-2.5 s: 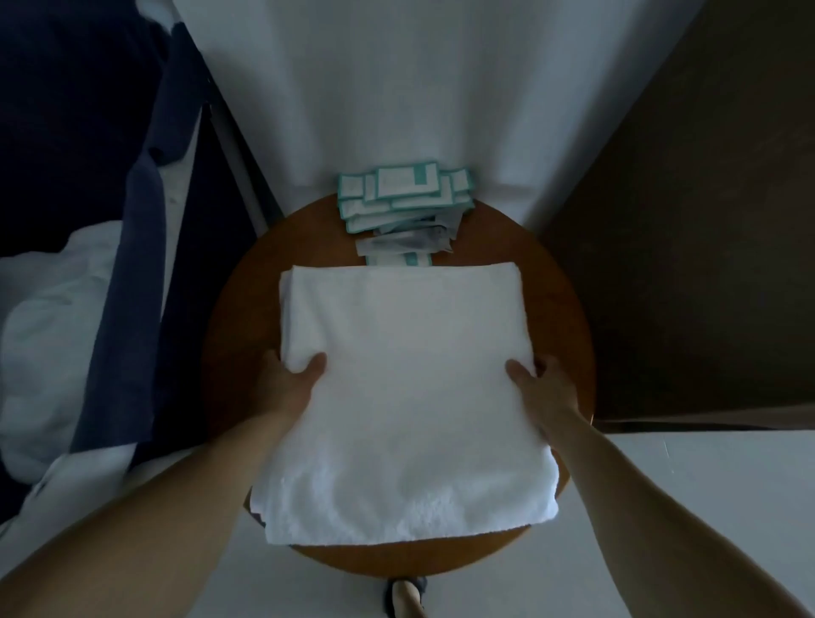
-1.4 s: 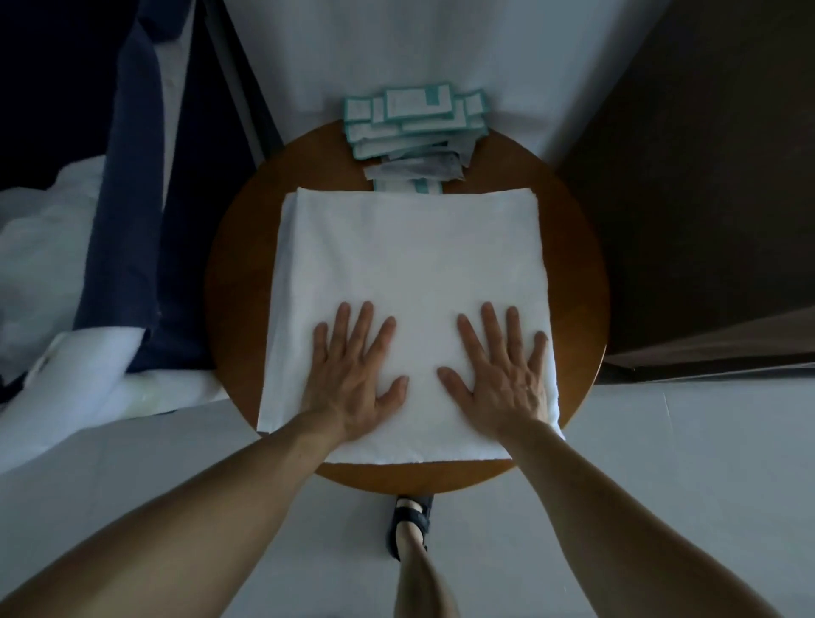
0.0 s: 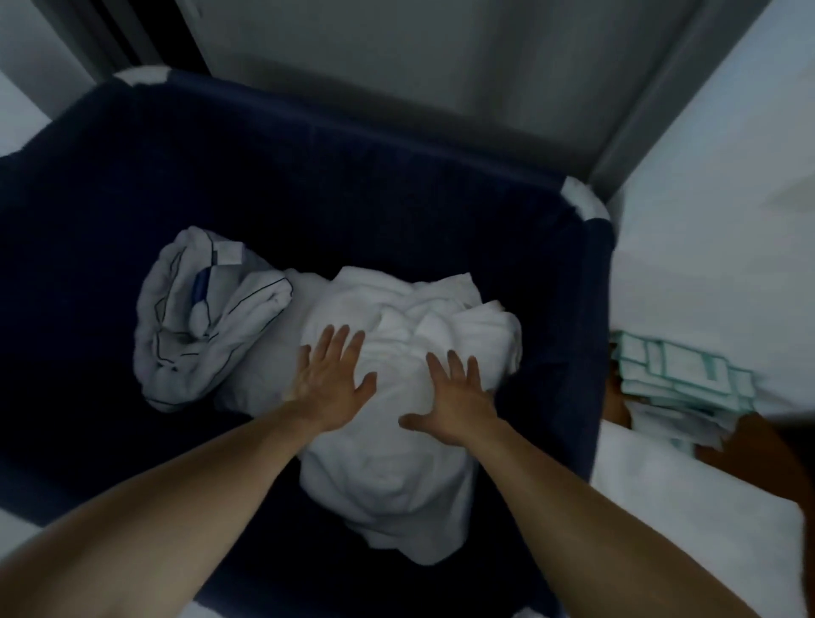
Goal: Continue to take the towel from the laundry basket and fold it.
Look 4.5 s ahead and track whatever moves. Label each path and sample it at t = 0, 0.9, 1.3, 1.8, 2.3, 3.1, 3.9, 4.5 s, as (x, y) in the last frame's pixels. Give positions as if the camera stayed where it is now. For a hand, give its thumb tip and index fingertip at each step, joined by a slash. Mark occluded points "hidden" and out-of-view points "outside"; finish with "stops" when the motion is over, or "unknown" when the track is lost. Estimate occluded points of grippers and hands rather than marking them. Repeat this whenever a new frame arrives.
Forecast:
white towel: (401, 370) (443, 406) outside hidden outside outside outside outside
left hand: (377, 368)/(356, 326) (486, 424)/(450, 268) unknown
right hand: (398, 420)/(433, 349) (510, 331)/(541, 319) unknown

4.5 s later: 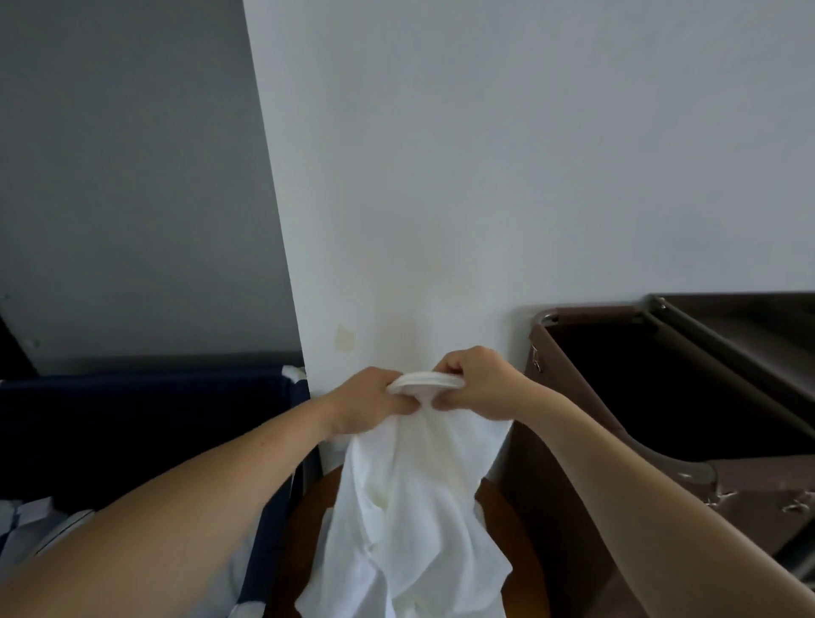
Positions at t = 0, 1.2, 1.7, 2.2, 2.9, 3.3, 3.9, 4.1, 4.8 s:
white towel: (414, 497) (406, 484) (401, 489) (401, 477) (411, 465) (406, 470) (418, 463) (400, 466) (408, 465)
left hand: (416, 403)/(420, 399) (390, 329)/(399, 337) (385, 314)/(393, 318) (409, 314)/(406, 331) (426, 416)/(404, 411) (373, 345)/(385, 336) (416, 372)/(397, 337) (398, 351)/(384, 324) (413, 403)/(415, 388)
right hand: (431, 404)/(436, 390) (417, 437)/(425, 431) (418, 424)/(413, 411) (419, 354)/(436, 310) (427, 275)/(434, 296) (466, 332)/(470, 339) (429, 315)/(408, 307) (413, 314)/(394, 307) (436, 302)/(430, 294)

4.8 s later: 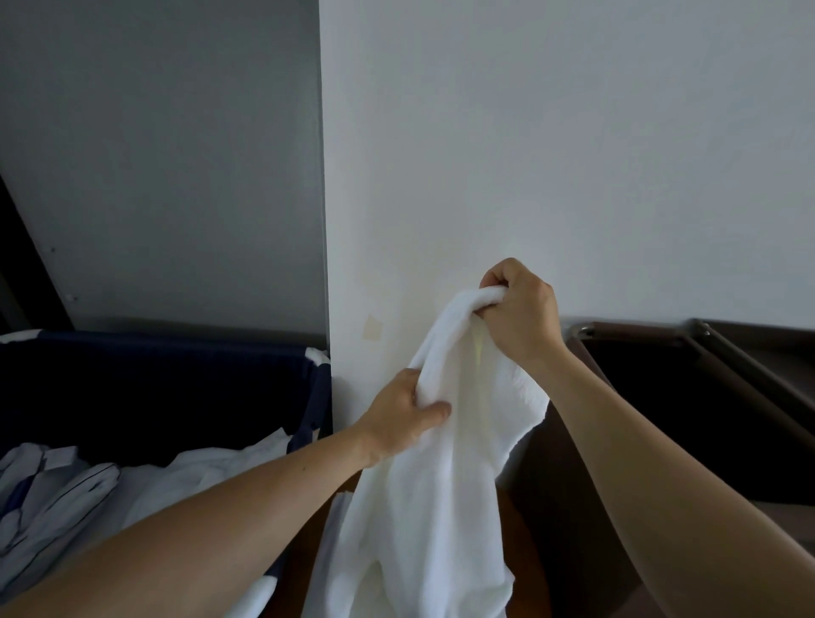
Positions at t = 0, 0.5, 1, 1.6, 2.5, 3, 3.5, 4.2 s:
white towel: (443, 465) (452, 442) (445, 469) (455, 446) (421, 474) (427, 473) (435, 469) (442, 479)
left hand: (452, 403)/(455, 388) (422, 426)/(425, 422) (448, 332)/(443, 328) (394, 430)/(389, 414) (398, 398)/(401, 384) (426, 382)/(423, 329) (439, 387)/(442, 366) (431, 377)/(444, 382)
right hand: (487, 303)/(485, 294) (532, 284)/(525, 273) (464, 408)/(462, 350) (516, 317)/(498, 304) (464, 367)/(459, 363) (436, 392)/(440, 375) (439, 372)/(447, 369) (487, 347)/(483, 349)

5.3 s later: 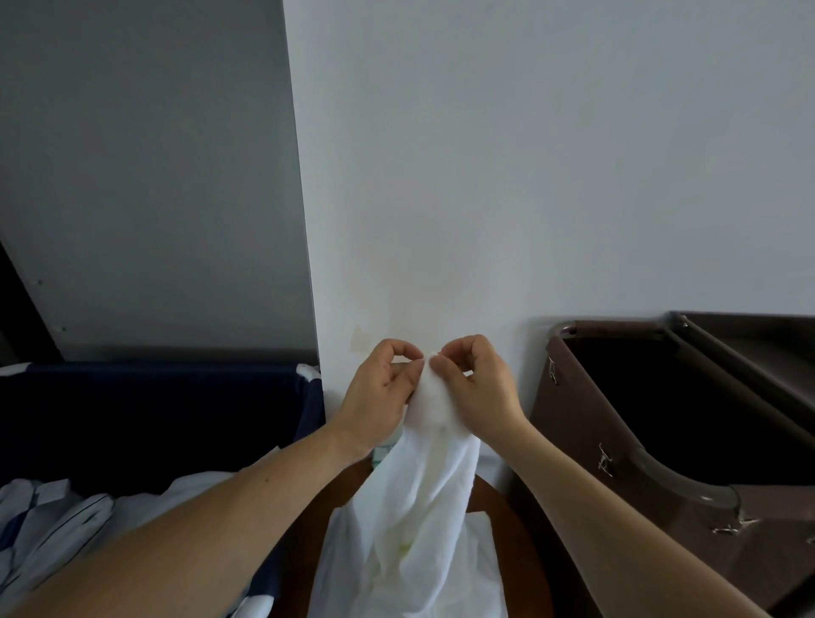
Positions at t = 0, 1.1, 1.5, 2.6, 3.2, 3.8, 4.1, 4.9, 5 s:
white towel: (420, 497) (434, 338) (396, 403) (402, 411) (398, 416) (388, 413) (389, 409) (418, 407) (420, 414)
left hand: (419, 355)/(423, 354) (384, 235)/(390, 239) (435, 260)/(422, 281) (396, 222)/(404, 235) (389, 222)/(391, 246) (399, 212)/(402, 233) (382, 204)/(364, 233) (358, 170)/(340, 199) (353, 181)/(341, 205)
right hand: (435, 357)/(442, 352) (471, 69)/(471, 73) (418, 248)/(411, 245) (423, 387)/(428, 387) (448, 338)/(447, 342) (390, 392)/(405, 397) (432, 410)/(432, 417) (504, 416)/(506, 405) (514, 409)/(516, 385)

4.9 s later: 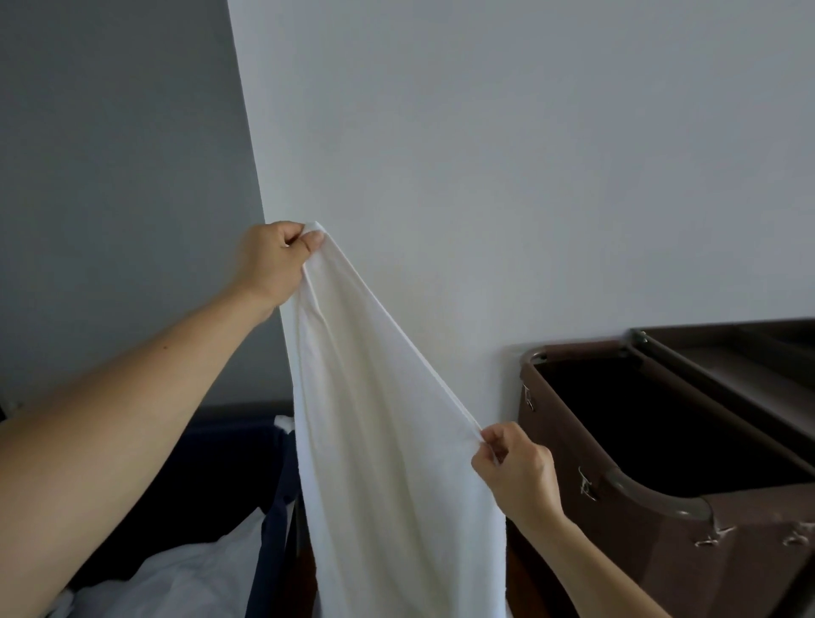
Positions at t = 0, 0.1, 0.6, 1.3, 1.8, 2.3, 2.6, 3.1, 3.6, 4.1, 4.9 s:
white towel: (395, 452) (397, 459) (402, 489) (362, 481) (373, 479) (379, 472) (394, 460) (413, 505) (430, 524) (421, 513) (375, 486)
left hand: (318, 229)/(304, 254) (314, 239)/(305, 260) (350, 307)/(332, 330) (349, 323)/(335, 346) (325, 299)/(321, 321) (293, 313)/(287, 331) (285, 305)/(274, 321) (408, 356)/(388, 391) (433, 386)/(424, 415) (401, 379)/(394, 405) (304, 299)/(306, 323)
right hand: (481, 451)/(482, 440) (490, 444)/(490, 419) (438, 359)/(438, 366) (410, 387)/(412, 361) (450, 437)/(452, 436) (506, 419)/(506, 428) (557, 356)/(563, 336) (435, 357)/(431, 353) (449, 382)/(433, 357) (438, 383)/(422, 349) (442, 497)/(440, 463)

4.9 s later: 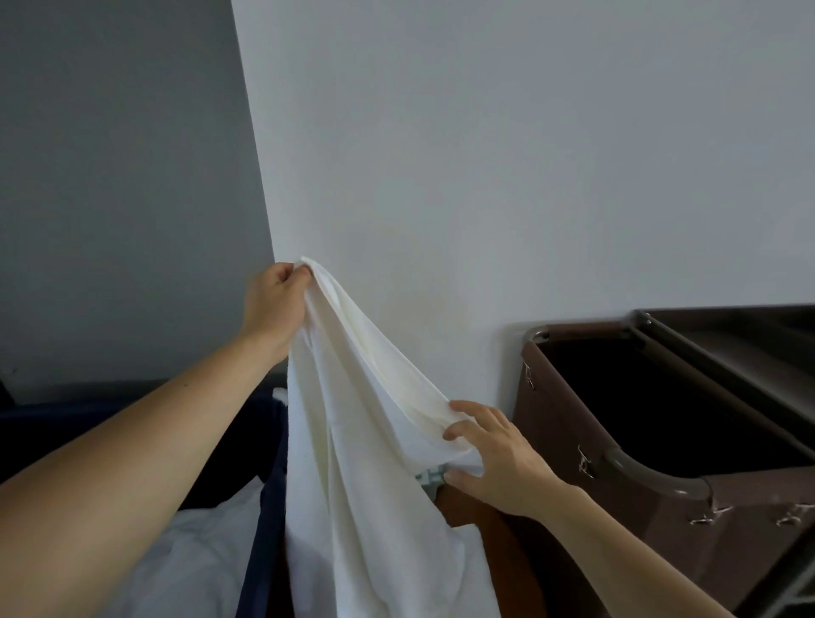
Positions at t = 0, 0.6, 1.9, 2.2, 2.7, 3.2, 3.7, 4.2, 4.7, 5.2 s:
white towel: (376, 459) (366, 464) (400, 350) (376, 360) (380, 374) (391, 380) (405, 327) (403, 506) outside outside
left hand: (304, 268)/(306, 293) (286, 270)/(295, 284) (201, 231)/(230, 241) (210, 203)/(207, 215) (192, 163)/(201, 184) (234, 194)/(240, 205) (240, 154)/(241, 163) (204, 361)/(214, 369) outside (296, 548)/(295, 559)
right hand: (442, 472)/(441, 438) (443, 467)/(441, 452) (473, 173)/(495, 174) (514, 175)/(523, 186) (512, 161)/(525, 177) (511, 182)/(525, 196) (518, 159)/(534, 172) (537, 340)/(552, 355) outside (505, 552)/(518, 566)

